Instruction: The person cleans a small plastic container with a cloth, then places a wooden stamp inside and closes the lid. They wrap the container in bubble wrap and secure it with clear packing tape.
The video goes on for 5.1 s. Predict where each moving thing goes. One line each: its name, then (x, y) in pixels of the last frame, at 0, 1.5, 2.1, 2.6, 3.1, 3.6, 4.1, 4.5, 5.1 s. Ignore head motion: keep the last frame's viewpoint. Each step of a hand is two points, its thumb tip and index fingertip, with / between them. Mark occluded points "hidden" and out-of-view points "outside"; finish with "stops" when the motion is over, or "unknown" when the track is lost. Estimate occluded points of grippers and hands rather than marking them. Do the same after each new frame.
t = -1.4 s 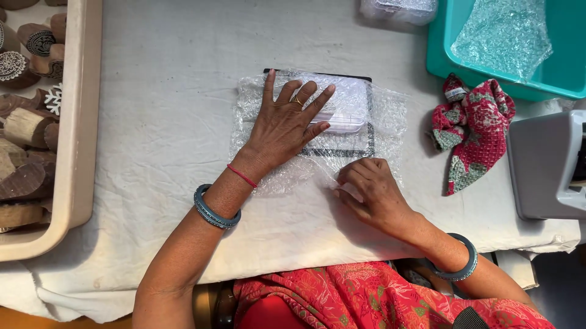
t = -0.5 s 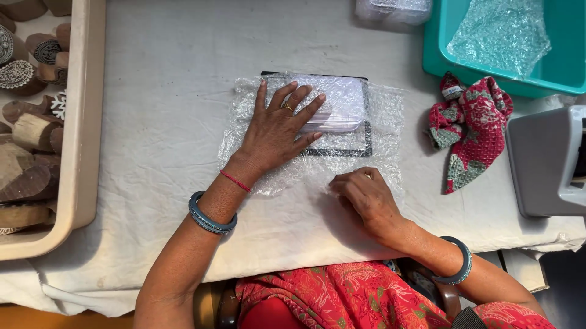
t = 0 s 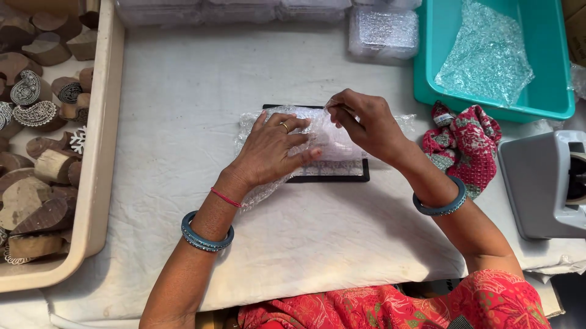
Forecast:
left hand: (320, 154)/(309, 142) (306, 140)/(307, 132) (307, 145)/(301, 142) (311, 160)/(316, 132) (306, 147)/(298, 144) (305, 138)/(293, 140) (278, 125)/(278, 126) (291, 172)/(263, 142) (267, 128)/(263, 118)
right hand: (334, 112)/(333, 108) (325, 155)/(324, 120) (348, 155)/(352, 147) (351, 159)/(353, 152) (353, 153)/(350, 145) (366, 128)/(374, 124) (316, 131)/(313, 105) stops

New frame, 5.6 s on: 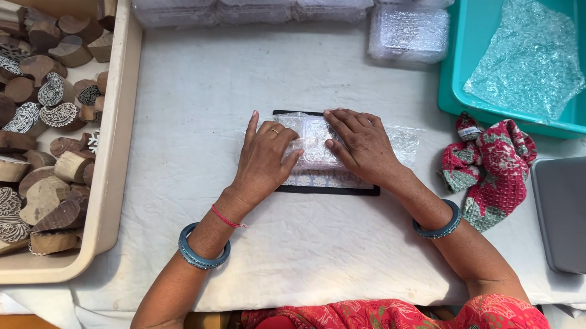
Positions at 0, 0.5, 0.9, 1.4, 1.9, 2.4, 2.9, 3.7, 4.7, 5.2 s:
left hand: (303, 152)/(295, 140) (269, 123)/(254, 135) (333, 163)/(328, 125) (327, 151)/(323, 118) (324, 143)/(322, 111) (322, 143)/(321, 112) (304, 128)/(304, 98) (323, 148)/(321, 119) (308, 146)/(305, 117) (307, 144)/(303, 115)
right hand: (327, 142)/(328, 113) (327, 142)/(327, 114) (330, 140)/(327, 115) (370, 145)/(370, 114) (369, 161)/(372, 117) (374, 135)/(377, 107) (353, 130)/(354, 98) (356, 123)/(353, 98) outside outside

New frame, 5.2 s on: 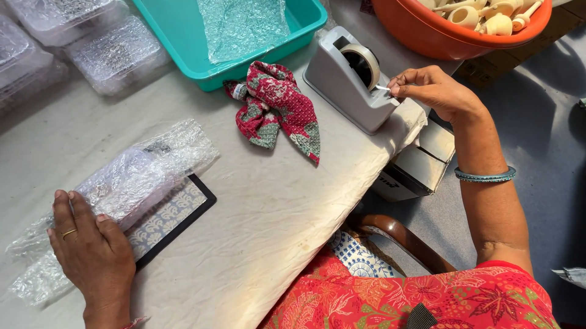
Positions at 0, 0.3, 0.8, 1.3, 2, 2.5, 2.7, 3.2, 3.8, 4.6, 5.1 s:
small clear plastic container: (122, 193) (118, 192) (122, 191) (128, 176) (119, 184) (118, 185) (123, 180) (122, 180) (116, 194) stops
bubble wrap sheet: (116, 206) (113, 202) (116, 202) (121, 187) (105, 197) (104, 197) (111, 191) (114, 191) (110, 204) stops
strip of clear tape: (384, 89) (407, 92) (403, 104) (301, 131) (122, 178) (118, 174) (114, 177) hidden hidden hidden hidden
left hand: (102, 218)/(75, 195) (98, 218)/(70, 195) (104, 212)/(78, 189) (117, 195)/(81, 174) (110, 200)/(73, 181) (112, 200)/(91, 169) (114, 198)/(102, 172) (114, 201)/(99, 173) (159, 173)/(140, 148) (160, 169)/(141, 143) (157, 169)/(135, 143)
right hand: (396, 92)/(389, 89) (423, 85)/(420, 87) (408, 106)/(409, 109) unknown

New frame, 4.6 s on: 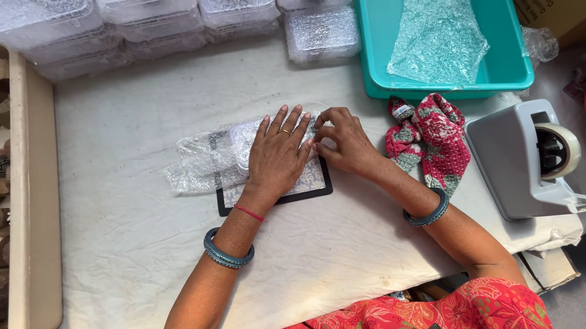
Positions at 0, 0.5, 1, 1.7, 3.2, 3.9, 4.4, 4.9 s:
bubble wrap sheet: (256, 151) (257, 150) (255, 147) (244, 153) (257, 149) stops
left hand: (312, 142)/(308, 114) (308, 141)/(302, 112) (308, 140)/(300, 109) (305, 147)/(286, 101) (311, 143)/(291, 113) stops
right hand: (316, 148)/(316, 135) (315, 147)/(327, 125) (314, 125)/(316, 117) (315, 127)/(300, 117) (315, 138)/(327, 123) (319, 130)/(326, 126) (312, 131)/(319, 124) (304, 122)/(315, 125)

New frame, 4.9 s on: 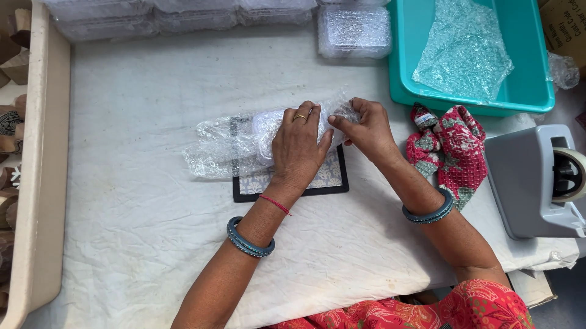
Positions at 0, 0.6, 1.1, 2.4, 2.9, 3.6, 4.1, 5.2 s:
bubble wrap sheet: (275, 140) (265, 141) (269, 141) (259, 140) stops
left hand: (331, 135)/(317, 106) (324, 114)/(293, 80) (308, 121)/(296, 83) (309, 141)/(298, 114) (306, 142)/(295, 116) (308, 143)/(298, 115) (299, 134)/(295, 111) (297, 145)/(291, 117)
right hand: (330, 117)/(340, 121) (323, 143)/(321, 127) (338, 116)/(331, 106) (301, 105)/(306, 93) (324, 138)/(314, 116) (336, 117)/(326, 102) (306, 135)/(298, 116) (305, 132)/(296, 118)

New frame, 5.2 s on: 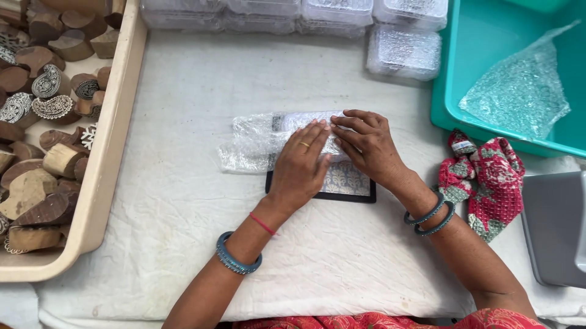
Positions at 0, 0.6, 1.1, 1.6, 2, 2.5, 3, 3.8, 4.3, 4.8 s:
bubble wrap sheet: (291, 142) (296, 139) (301, 138) (306, 138) (308, 138) (307, 138) (310, 137) (315, 137) (321, 137) (321, 137)
left hand: (328, 154)/(326, 126) (282, 171)/(285, 143) (274, 150)/(277, 146) (273, 125)/(274, 113) (270, 136)/(275, 131) (275, 157)/(271, 147) (278, 144)/(260, 123) (279, 125)/(276, 106) (304, 123)/(301, 100) (299, 103)/(284, 86)
right hand: (337, 142)/(331, 128) (331, 149)/(333, 133) (329, 152)/(333, 131) (328, 151)/(333, 131) (328, 150)/(332, 129) (329, 150)/(332, 129) (329, 150)/(333, 129) (328, 150)/(333, 130) (328, 149)/(332, 126) (327, 146)/(307, 118)

